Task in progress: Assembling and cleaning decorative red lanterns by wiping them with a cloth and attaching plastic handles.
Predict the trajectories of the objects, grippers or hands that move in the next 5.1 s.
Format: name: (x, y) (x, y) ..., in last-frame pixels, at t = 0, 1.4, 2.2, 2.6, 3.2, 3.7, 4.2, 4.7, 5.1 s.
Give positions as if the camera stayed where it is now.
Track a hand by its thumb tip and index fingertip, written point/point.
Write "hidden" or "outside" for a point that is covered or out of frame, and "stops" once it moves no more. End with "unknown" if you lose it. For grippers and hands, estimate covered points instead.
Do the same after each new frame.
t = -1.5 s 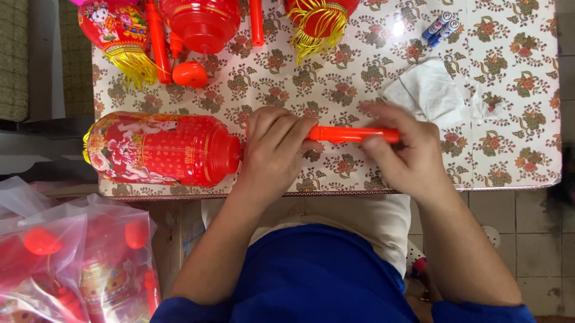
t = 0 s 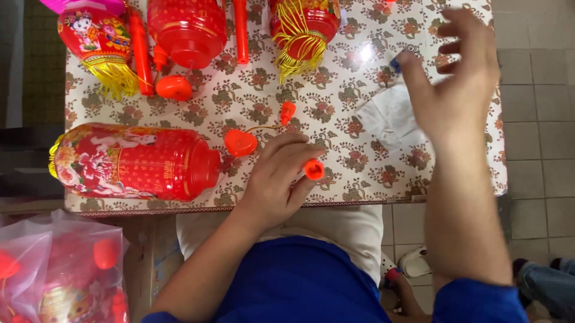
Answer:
red plastic handle tube: (313, 170) (317, 162) (317, 162) (314, 163) (316, 160) (348, 119) (353, 108) (343, 128) (342, 133)
small red handle cap on wire: (287, 112) (287, 112) (287, 112) (287, 112) (287, 112) (287, 114) (296, 110) (299, 130) (300, 133)
red plastic heart ornament: (240, 143) (240, 143) (240, 143) (240, 143) (240, 143) (240, 143) (231, 136) hidden hidden
pair of blue and white batteries: (403, 58) (333, 166) (333, 166) (325, 166) (321, 162) (363, 91) (332, 99) (312, 127) hidden
left hand: (319, 173)/(321, 151) (320, 168)/(321, 147) (320, 170)/(322, 149) (315, 171)/(316, 151) (315, 168)/(316, 153) (297, 136)/(295, 120) (295, 122)/(292, 106) (298, 132)/(301, 117) (301, 135)/(304, 121)
right hand: (405, 53)/(446, 14) (318, 183)/(318, 150) (313, 180)/(314, 148) (308, 177)/(302, 148) (313, 181)/(310, 146) (355, 113)/(341, 103) (345, 109)/(336, 90) (332, 137)/(324, 115) (328, 140)/(324, 120)

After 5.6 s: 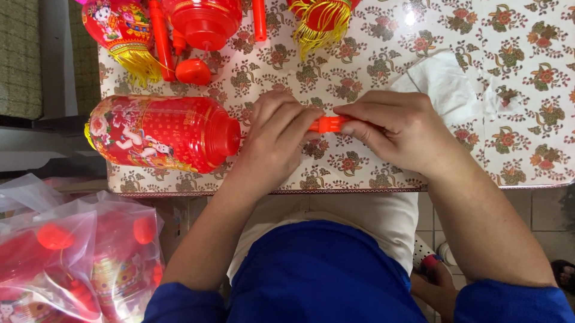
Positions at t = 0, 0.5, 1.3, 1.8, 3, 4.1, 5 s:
right hand: (340, 131)/(335, 112) (341, 134)/(338, 109) (343, 130)/(350, 113) (342, 132)/(353, 107) (343, 131)/(337, 115) (347, 129)/(342, 124) (344, 132)/(343, 114)

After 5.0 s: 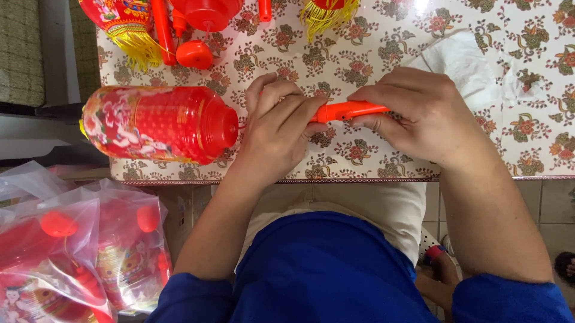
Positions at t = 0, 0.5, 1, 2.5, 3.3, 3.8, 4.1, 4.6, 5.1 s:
large red cylindrical lantern with yellow tassel: (158, 124) (158, 124) (158, 124) (152, 120) (160, 120) (197, 105) (197, 105) (197, 104) (180, 90)
red plastic handle tube: (356, 109) (358, 113) (371, 103) (382, 109) (394, 100) (419, 82) (419, 82) (418, 84) (396, 93)
small red handle cap on wire: (320, 114) (322, 118) (332, 104) (342, 110) (354, 101) (379, 75) (379, 74) (379, 76) (359, 96)
red plastic heart ornament: (263, 95) (261, 97) (268, 102) (268, 102) (274, 102) (304, 68) (304, 68) (305, 67) (292, 62)
left hand: (330, 115)/(325, 97) (319, 105)/(324, 99) (252, 181)/(230, 156) (210, 158)/(137, 93) (196, 141)/(110, 97) (214, 140)/(155, 100) (215, 138)/(154, 100) (211, 139)/(155, 99) (348, 119)/(349, 112)
right hand: (353, 118)/(353, 98) (350, 125)/(345, 104) (367, 109)/(354, 97) (365, 116)/(366, 112) (374, 108)/(372, 96) (391, 84)/(397, 74) (392, 84)/(398, 74) (394, 85)/(397, 73) (376, 101)/(367, 98)

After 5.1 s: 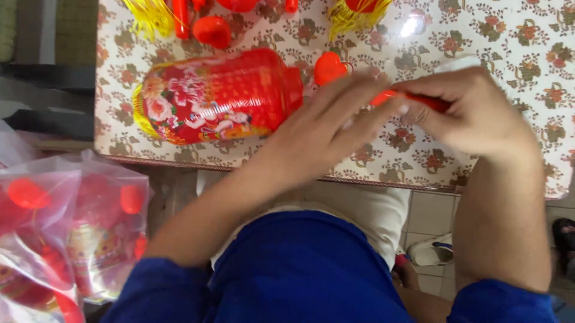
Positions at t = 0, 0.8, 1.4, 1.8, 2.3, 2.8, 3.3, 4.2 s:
red plastic handle tube: (418, 100) (401, 82) (399, 79) (408, 79) (413, 79) stops
small red handle cap on wire: (381, 98) (369, 81) (361, 81) (365, 81) (366, 80) (366, 80) (367, 80) (368, 84)
left hand: (368, 118)/(393, 107) (373, 84)/(377, 67) (361, 87)/(373, 66) (364, 87)/(373, 68) (367, 87)/(377, 63) (367, 87)/(376, 63) (371, 89)/(378, 65) (372, 95)/(379, 68)
right hand: (398, 104)/(387, 101) (421, 73)/(401, 79) (412, 80)/(403, 66) (408, 84)/(402, 70) (398, 92)/(411, 68) (409, 89)/(408, 74) (410, 84)/(402, 75) (404, 88)/(403, 74)

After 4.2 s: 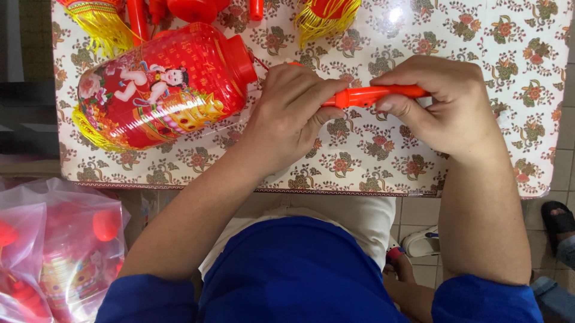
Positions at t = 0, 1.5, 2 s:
red plastic handle tube: (385, 93) (384, 93) (433, 96)
small red handle cap on wire: (338, 100) (331, 94) (347, 124)
pair of blue and white batteries: hidden (343, 94) (379, 97)
left hand: (343, 110)/(347, 83) (336, 107)/(341, 85) (329, 119)/(349, 81)
right hand: (375, 101)/(373, 86) (381, 102)/(371, 82) (429, 105)/(417, 78)

